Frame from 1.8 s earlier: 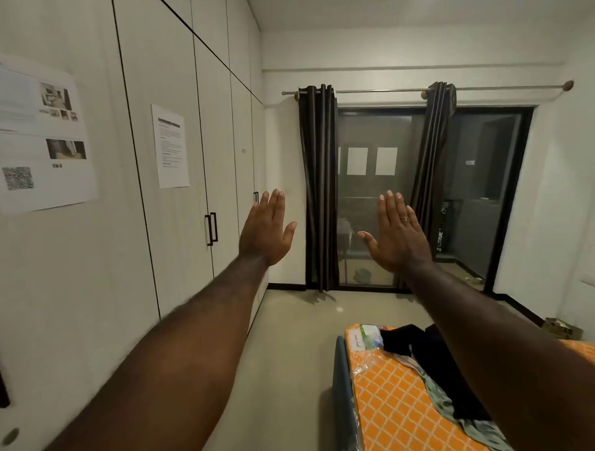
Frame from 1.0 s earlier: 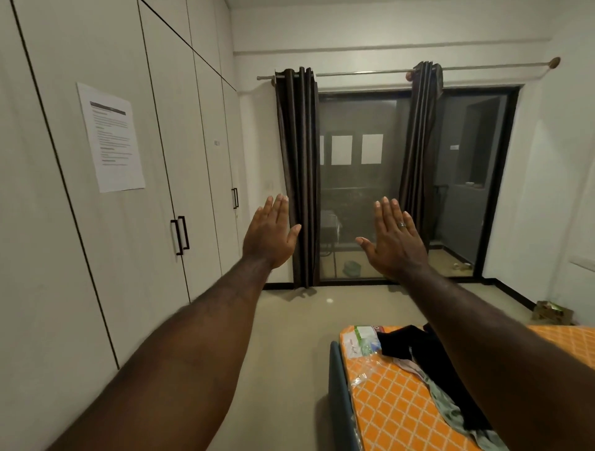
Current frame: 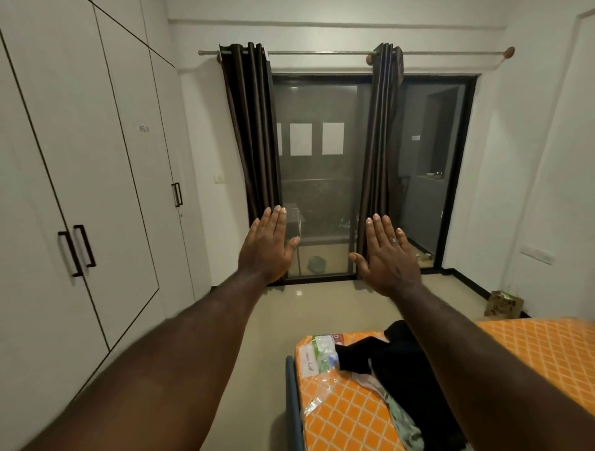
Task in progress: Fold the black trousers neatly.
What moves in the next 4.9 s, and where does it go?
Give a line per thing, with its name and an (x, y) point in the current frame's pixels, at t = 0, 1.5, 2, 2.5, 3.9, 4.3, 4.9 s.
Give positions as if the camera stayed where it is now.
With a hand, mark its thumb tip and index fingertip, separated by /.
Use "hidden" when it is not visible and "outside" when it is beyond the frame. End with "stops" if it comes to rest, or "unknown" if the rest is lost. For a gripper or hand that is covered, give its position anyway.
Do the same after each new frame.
black trousers: (426, 409) (426, 409) (426, 409) (426, 409) (426, 409) (426, 409) (439, 401)
left hand: (294, 237)/(280, 208) (385, 356)/(371, 335) (414, 379)/(392, 359) (465, 408)/(438, 385) (418, 389)/(406, 368) (431, 378)/(419, 362) (450, 411)/(436, 390)
right hand: (356, 251)/(372, 220) (399, 359)/(405, 336) (417, 375)/(419, 349) (477, 408)/(478, 377) (439, 374)/(438, 351) (456, 376)/(452, 354) (466, 397)/(456, 372)

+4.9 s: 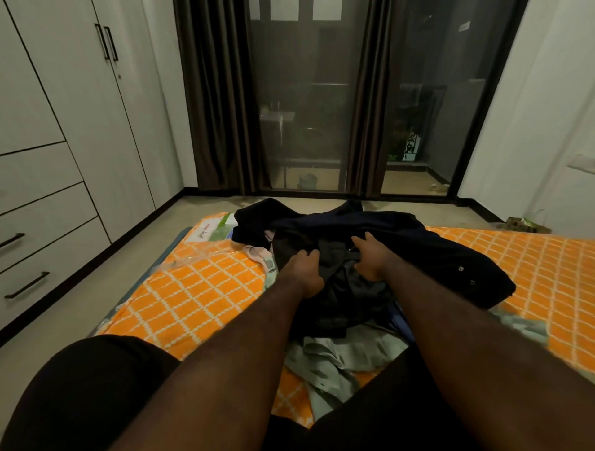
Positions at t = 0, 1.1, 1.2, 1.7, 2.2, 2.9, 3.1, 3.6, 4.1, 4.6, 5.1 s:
black trousers: (342, 288) (330, 294) (325, 293) (317, 292) (322, 298) (322, 292) (322, 291) (327, 304) (316, 298) (317, 299) (321, 297)
left hand: (320, 279)/(314, 254) (319, 266)/(312, 269) (304, 263)/(302, 260) (282, 273)/(281, 264) (306, 263)/(303, 262) (278, 268)/(277, 276) (276, 280)/(271, 288) (303, 289)/(308, 281) (284, 275)/(286, 279) (280, 267)/(279, 271) (253, 274)/(261, 275)
right hand: (353, 264)/(355, 234) (356, 261)/(358, 243) (357, 264)/(355, 249) (344, 269)/(337, 254) (336, 265)/(336, 264) (302, 283)/(291, 278) (304, 292)/(292, 285) (320, 288)/(317, 283) (294, 279)/(294, 273) (297, 262)/(296, 262) (281, 275)/(280, 266)

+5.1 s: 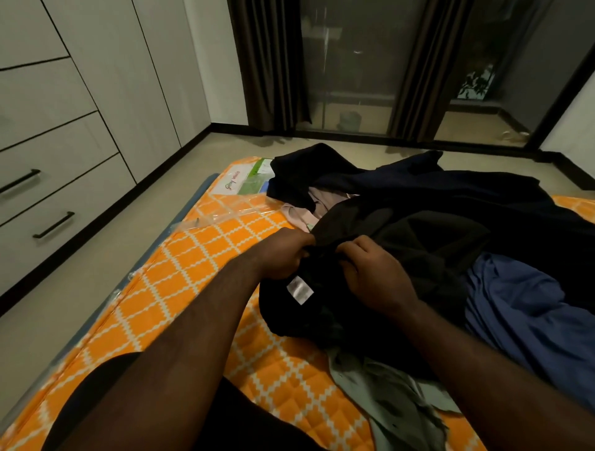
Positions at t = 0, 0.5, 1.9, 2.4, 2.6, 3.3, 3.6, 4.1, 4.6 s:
left hand: (299, 254)/(308, 254) (279, 258)/(296, 259) (339, 258)/(335, 261) (342, 259)/(341, 258) (343, 261)/(343, 260) (339, 255)/(336, 261) (345, 271)/(332, 284) (335, 283)/(346, 260) (344, 273)/(336, 253)
right hand: (339, 261)/(337, 247) (352, 274)/(344, 262) (355, 283)/(346, 271) (350, 282)/(339, 273) (355, 271)/(353, 266) (360, 265)/(363, 261) (358, 296)/(359, 292) (354, 303)/(353, 303) (363, 283)/(357, 283)

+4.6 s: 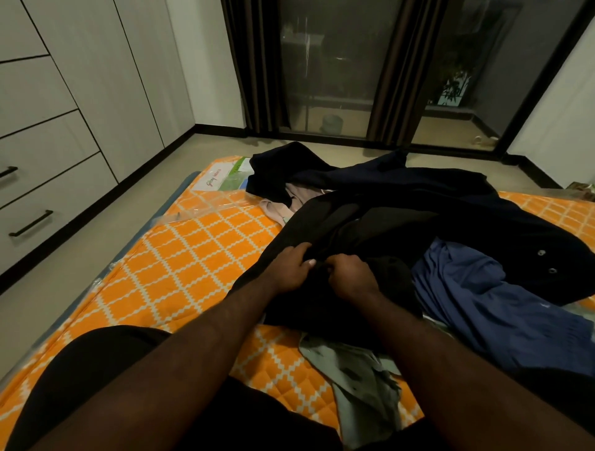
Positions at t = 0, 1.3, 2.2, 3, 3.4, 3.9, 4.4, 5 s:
black trousers: (342, 262) (337, 258) (331, 268) (334, 266) (333, 266) (334, 265) (329, 271) (337, 269)
left hand: (314, 259)/(308, 242) (314, 237)/(308, 247) (317, 328)/(317, 309) (304, 292)/(296, 301) (312, 293)/(304, 303) (304, 302)/(308, 302) (292, 293)/(289, 289) (286, 288)/(297, 257)
right hand: (331, 268)/(327, 268) (310, 290)/(302, 290) (344, 341)/(347, 319) (318, 300)/(306, 296) (320, 295)/(321, 294) (329, 295)/(329, 293) (362, 261)/(356, 245) (366, 268)/(361, 248)

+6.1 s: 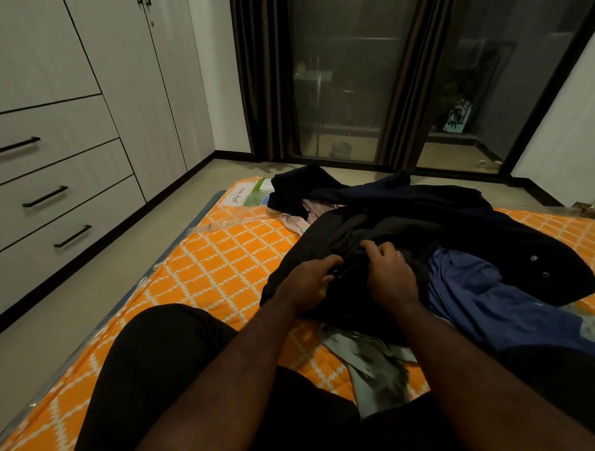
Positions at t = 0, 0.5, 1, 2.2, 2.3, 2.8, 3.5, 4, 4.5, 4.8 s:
left hand: (331, 276)/(342, 260) (325, 273)/(332, 266) (329, 276)/(331, 269) (327, 280)/(334, 282) (326, 281)/(334, 284) (329, 289)/(335, 283) (326, 275)/(332, 256) (299, 271)/(311, 268) (279, 298)/(260, 272) (266, 283)/(261, 278)
right hand: (371, 268)/(367, 245) (337, 279)/(327, 262) (338, 285)/(331, 280) (342, 281)/(345, 282) (343, 280)/(345, 282) (339, 285)/(342, 280) (341, 286)/(342, 265) (374, 266)/(372, 266) (400, 315)/(417, 300) (411, 299)/(422, 295)

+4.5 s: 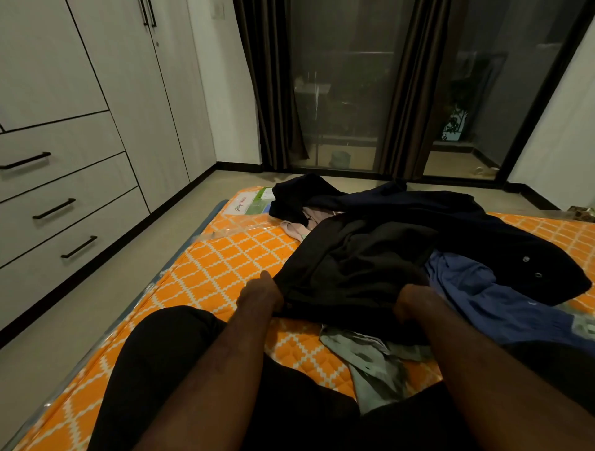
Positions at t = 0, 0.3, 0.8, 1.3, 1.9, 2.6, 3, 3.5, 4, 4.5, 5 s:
black trousers: (355, 272) (354, 272) (350, 260) (348, 263) (350, 270) (356, 279) (349, 279) (355, 254) (354, 244) (348, 179) outside
left hand: (281, 301)/(262, 277) (268, 287)/(263, 282) (243, 265)/(242, 257) (234, 282)/(238, 265) (289, 255)/(281, 240) (334, 233)/(330, 231) (331, 235)/(329, 220) (330, 247)/(316, 201) (324, 215)/(309, 197) (305, 89)/(296, 81) outside
right hand: (398, 317)/(414, 302) (409, 301)/(420, 297) (427, 288)/(428, 286) (416, 288)/(415, 287) (389, 272)/(398, 267) (351, 247)/(345, 225) (331, 246)/(337, 223) (344, 211)/(350, 204) (355, 194)/(359, 185) (359, 94)/(359, 88) outside

